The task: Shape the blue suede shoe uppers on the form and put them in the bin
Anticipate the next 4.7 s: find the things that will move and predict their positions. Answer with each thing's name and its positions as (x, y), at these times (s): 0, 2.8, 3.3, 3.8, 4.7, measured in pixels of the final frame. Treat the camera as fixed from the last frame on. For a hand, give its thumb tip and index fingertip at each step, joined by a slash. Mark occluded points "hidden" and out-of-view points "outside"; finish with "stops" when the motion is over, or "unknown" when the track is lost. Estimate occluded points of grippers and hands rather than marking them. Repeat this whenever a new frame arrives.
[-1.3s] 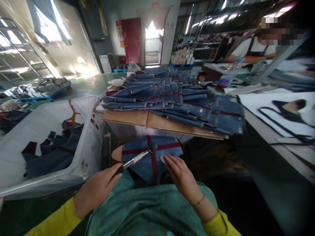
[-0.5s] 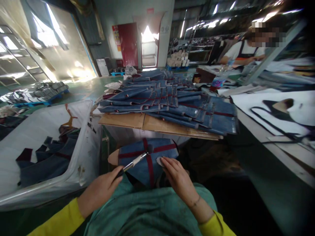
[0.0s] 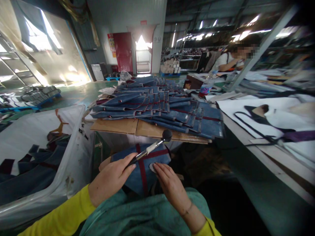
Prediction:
black-headed mallet: (151, 148) (121, 108) stops
small white scraper tool: (153, 167) hidden (105, 53) (160, 136) (175, 165)
blue suede upper with red stripes: (142, 165) (36, 154) stops
blue suede upper with red stripes: (208, 119) hidden (81, 122) (134, 171) (138, 162)
left hand: (134, 167)/(137, 155) (119, 133)/(133, 138) outside/(4, 134) (114, 187)/(119, 169) (157, 165)/(164, 154)

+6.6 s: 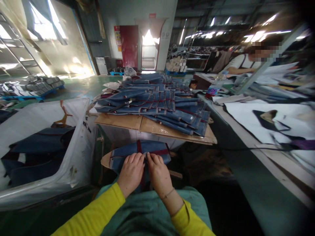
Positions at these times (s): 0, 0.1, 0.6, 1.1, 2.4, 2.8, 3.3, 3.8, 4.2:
black-headed mallet: (126, 104) (126, 104) (126, 104) (126, 104) (126, 104) (126, 104) (126, 104) (126, 103) (108, 153)
small white scraper tool: (147, 156) (143, 156) (145, 157) (144, 156) (126, 156) (107, 159) (128, 157) (138, 161) (140, 165)
blue suede upper with red stripes: (140, 156) (138, 156) (140, 162) (141, 161) (137, 162) (133, 159) (140, 159) (142, 160) (140, 163)
left hand: (143, 164)/(146, 155) (139, 166)/(141, 156) (134, 165)/(136, 158) (139, 162)/(143, 157) (121, 165)/(126, 157) (105, 168)/(106, 159) (112, 147)/(114, 146) (121, 112)/(118, 111) (92, 177)/(95, 172)
right hand: (150, 164)/(147, 153) (146, 164)/(143, 153) (149, 160)/(145, 156) (147, 158)/(145, 158) (130, 161)/(125, 156) (111, 164)/(107, 159) (133, 163)/(127, 157) (142, 167)/(138, 159) (144, 172)/(140, 162)

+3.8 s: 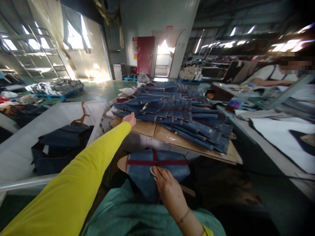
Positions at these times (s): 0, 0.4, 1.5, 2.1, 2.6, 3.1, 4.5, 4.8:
black-headed mallet: (142, 109) (124, 158) (140, 154) (151, 157) (159, 157) (172, 169) (135, 115) (141, 113)
small white scraper tool: (153, 170) (154, 175) (170, 174) (174, 174) (174, 176) (177, 178) (164, 167) (160, 166)
blue suede upper with red stripes: (157, 170) (155, 173) (159, 172) (159, 171) (160, 173) (161, 175) (156, 170) (155, 168)
left hand: (137, 118)/(134, 117) (110, 180)/(111, 175) (121, 180)/(123, 173) (132, 179)/(134, 174) (142, 171)/(142, 171) (154, 174)/(151, 175) (125, 126)/(124, 125) (137, 117)/(136, 115)
right hand: (156, 178)/(152, 168) (159, 183)/(154, 172) (173, 184)/(169, 173) (178, 184)/(173, 173) (179, 185)/(175, 174) (180, 185)/(176, 174) (167, 171)/(165, 164) (165, 170)/(165, 168)

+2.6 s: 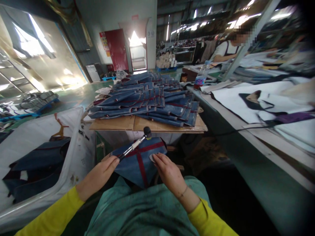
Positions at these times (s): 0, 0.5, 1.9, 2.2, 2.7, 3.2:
black-headed mallet: (134, 145) (147, 152) (106, 113) (114, 110) (110, 110) (110, 110)
small white scraper tool: (152, 158) (154, 159) (144, 153) (141, 154) (148, 157) (150, 152)
left hand: (118, 163)/(122, 162) (131, 162)/(131, 164) (98, 126)/(98, 126) (112, 114)/(111, 113) (142, 156)/(146, 151) (147, 155)/(146, 151)
right hand: (157, 164)/(153, 156) (158, 164)/(153, 156) (146, 156)/(144, 150) (145, 156)/(145, 153) (153, 158)/(147, 149) (154, 152)/(150, 149)

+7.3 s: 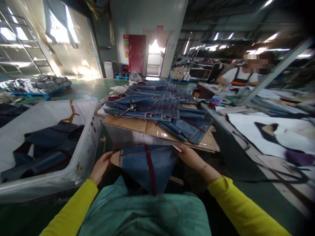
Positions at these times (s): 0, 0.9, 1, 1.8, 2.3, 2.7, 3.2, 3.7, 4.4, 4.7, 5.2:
small white scraper tool: (177, 149) (180, 169) (180, 170) (175, 152) (159, 155) (152, 156) (150, 157) (148, 157) hidden hidden hidden
blue suede upper with red stripes: (149, 166) (146, 162) (146, 162) (146, 158) (146, 159) (148, 164) (147, 166) (147, 164) (149, 166) stops
left hand: (114, 157)/(114, 153) (164, 163)/(169, 156) (165, 161)/(168, 157) (173, 162)/(174, 157) (156, 161)/(159, 156) (144, 165)/(148, 156) (142, 166)/(144, 158) (145, 161)/(148, 157) (147, 160)/(150, 156) (150, 160)/(152, 153) (148, 160)/(151, 153)
right hand: (175, 150)/(171, 148) (179, 172)/(175, 160) (179, 173)/(175, 160) (179, 160)/(174, 152) (164, 162)/(159, 153) (155, 163)/(151, 155) (153, 161)/(149, 159) (153, 159)/(147, 157) (153, 157)/(148, 150) (159, 158)/(153, 150) (175, 153)/(169, 147)

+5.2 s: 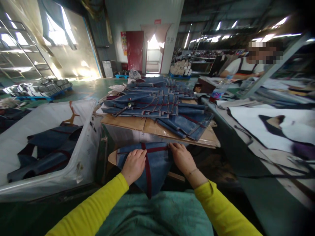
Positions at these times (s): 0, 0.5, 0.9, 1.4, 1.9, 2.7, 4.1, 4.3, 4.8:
black-headed mallet: (126, 107) (126, 107) (126, 107) (126, 107) (126, 108) (120, 140) (133, 145) (136, 159) (160, 147)
small white scraper tool: hidden (137, 151) (138, 151) (139, 151) (140, 151) (159, 163) (160, 166) stops
blue suede upper with red stripes: (147, 165) (143, 163) (137, 163) (138, 162) (144, 162) (145, 163) (146, 163) stops
left hand: (146, 158)/(149, 150) (134, 160)/(136, 152) (116, 163)/(118, 155) (112, 164)/(113, 154) (120, 113)/(120, 110) (105, 152)/(106, 154) (117, 166)/(121, 162) (123, 167)/(126, 166) (145, 158)/(142, 160)
right hand: (173, 149)/(168, 144) (142, 156)/(136, 149) (124, 158)/(119, 153) (120, 158)/(115, 153) (145, 156)/(139, 149) (160, 166)/(156, 157) (163, 169)/(158, 159) stops

